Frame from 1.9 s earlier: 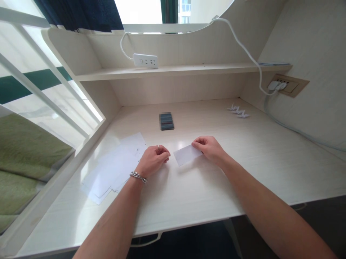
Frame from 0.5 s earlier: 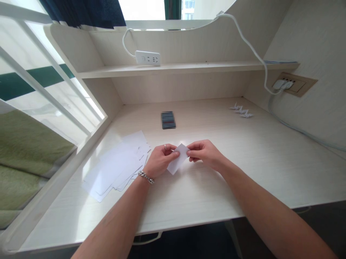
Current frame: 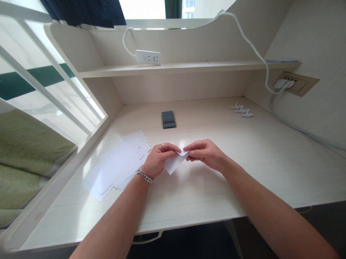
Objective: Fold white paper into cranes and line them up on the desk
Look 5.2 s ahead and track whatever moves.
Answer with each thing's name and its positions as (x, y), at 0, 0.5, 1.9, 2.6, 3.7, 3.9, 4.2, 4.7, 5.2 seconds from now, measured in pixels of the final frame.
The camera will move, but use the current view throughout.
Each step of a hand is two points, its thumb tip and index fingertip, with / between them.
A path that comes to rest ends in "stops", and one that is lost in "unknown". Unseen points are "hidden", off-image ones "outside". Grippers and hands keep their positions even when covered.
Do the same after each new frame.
right hand: (188, 153)/(184, 150) (185, 155)/(181, 154) (182, 157)/(183, 157) (183, 155)/(182, 156) (182, 153)/(184, 148) (182, 153)/(185, 148) (182, 154)/(184, 149) (186, 146)/(186, 144) (185, 148)/(185, 154)

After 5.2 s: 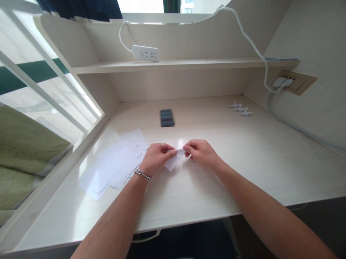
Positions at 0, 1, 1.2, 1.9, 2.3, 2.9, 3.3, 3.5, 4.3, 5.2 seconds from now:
small folded white paper: (174, 158) (175, 160) (174, 158) (178, 158) (179, 160) (177, 161) (169, 154) (170, 153) (175, 152) (176, 151)
left hand: (178, 151)/(177, 154) (178, 150)/(177, 154) (177, 145)/(176, 155) (183, 157)/(177, 160) (183, 161)/(177, 163) (181, 153)/(178, 157) (170, 143)/(167, 148) (170, 143)/(167, 148) (178, 146)/(175, 149) (184, 152)/(181, 154)
right hand: (184, 147)/(184, 153) (180, 151)/(181, 157) (180, 151)/(181, 156) (180, 150)/(182, 154) (180, 153)/(181, 158) (181, 154)/(184, 158) (186, 151)/(187, 156) (186, 147)/(187, 152) (183, 147)/(184, 146) (182, 147)/(184, 145)

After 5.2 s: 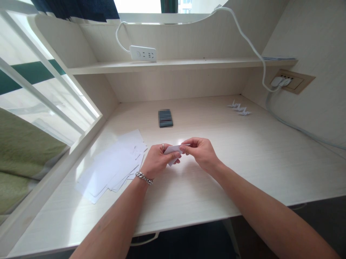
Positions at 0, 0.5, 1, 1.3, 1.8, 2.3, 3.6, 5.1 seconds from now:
left hand: (182, 153)/(179, 155) (180, 155)/(180, 150) (177, 146)/(177, 146) (178, 148)/(179, 146) (175, 150)/(178, 151) (173, 151)/(178, 154) (176, 154)/(181, 156) (173, 148)/(174, 140)
right hand: (179, 148)/(182, 146) (180, 146)/(182, 146) (182, 145)/(180, 143) (182, 146)/(180, 143) (184, 147)/(181, 143) (186, 145)/(183, 144) (182, 148)/(183, 147) (181, 152)/(183, 156)

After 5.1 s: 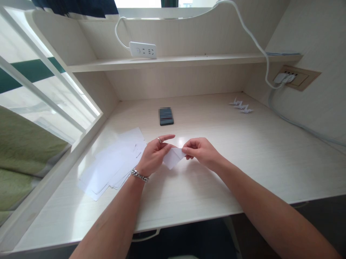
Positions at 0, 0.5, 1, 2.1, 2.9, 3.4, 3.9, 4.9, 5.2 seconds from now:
small folded white paper: (174, 157) (173, 155) (173, 154) (172, 153) (180, 156) (182, 154) (182, 150) (178, 156) (179, 156)
left hand: (174, 146)/(175, 138) (175, 146)/(175, 151) (176, 148)/(176, 151) (171, 145)/(171, 149) (173, 148)/(174, 152) (178, 148)/(181, 145) (179, 150)/(179, 151) (177, 149)/(177, 145) (179, 149)/(178, 145)
right hand: (182, 150)/(184, 153) (183, 148)/(184, 152) (184, 146)/(184, 150) (187, 146)/(186, 150) (193, 145)/(193, 148) (184, 145)/(184, 141) (183, 147)/(183, 150) (180, 151)/(180, 150) (180, 150)/(180, 150)

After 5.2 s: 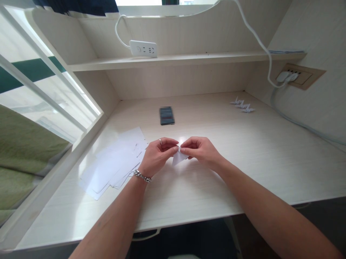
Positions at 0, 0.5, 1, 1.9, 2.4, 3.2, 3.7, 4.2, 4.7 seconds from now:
small folded white paper: (179, 156) (178, 156) (178, 156) (177, 154) (176, 153) (177, 151) (177, 149) stops
right hand: (180, 150)/(180, 150) (180, 151)/(180, 151) (181, 150)/(181, 150) (178, 151)/(181, 150) (179, 151)/(183, 152) (180, 149)/(182, 150) (181, 151)/(183, 152) (184, 146)/(184, 149) (186, 144)/(185, 146)

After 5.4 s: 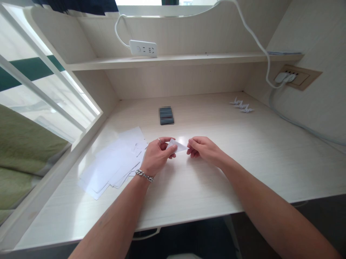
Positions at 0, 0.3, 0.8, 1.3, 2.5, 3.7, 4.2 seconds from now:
small folded white paper: (177, 147) (178, 148) (179, 151) (180, 152) (183, 153) (177, 150) (189, 156)
left hand: (179, 146)/(176, 141) (180, 147)/(177, 142) (182, 145)/(179, 150) (179, 144)/(177, 149) (182, 145)/(180, 150) (176, 142)/(175, 146) (179, 155)/(179, 158)
right hand: (186, 142)/(189, 151) (184, 147)/(188, 154) (183, 148)/(185, 155) (182, 147)/(184, 153) (183, 148)/(183, 153) (185, 144)/(185, 147) (190, 143)/(192, 146)

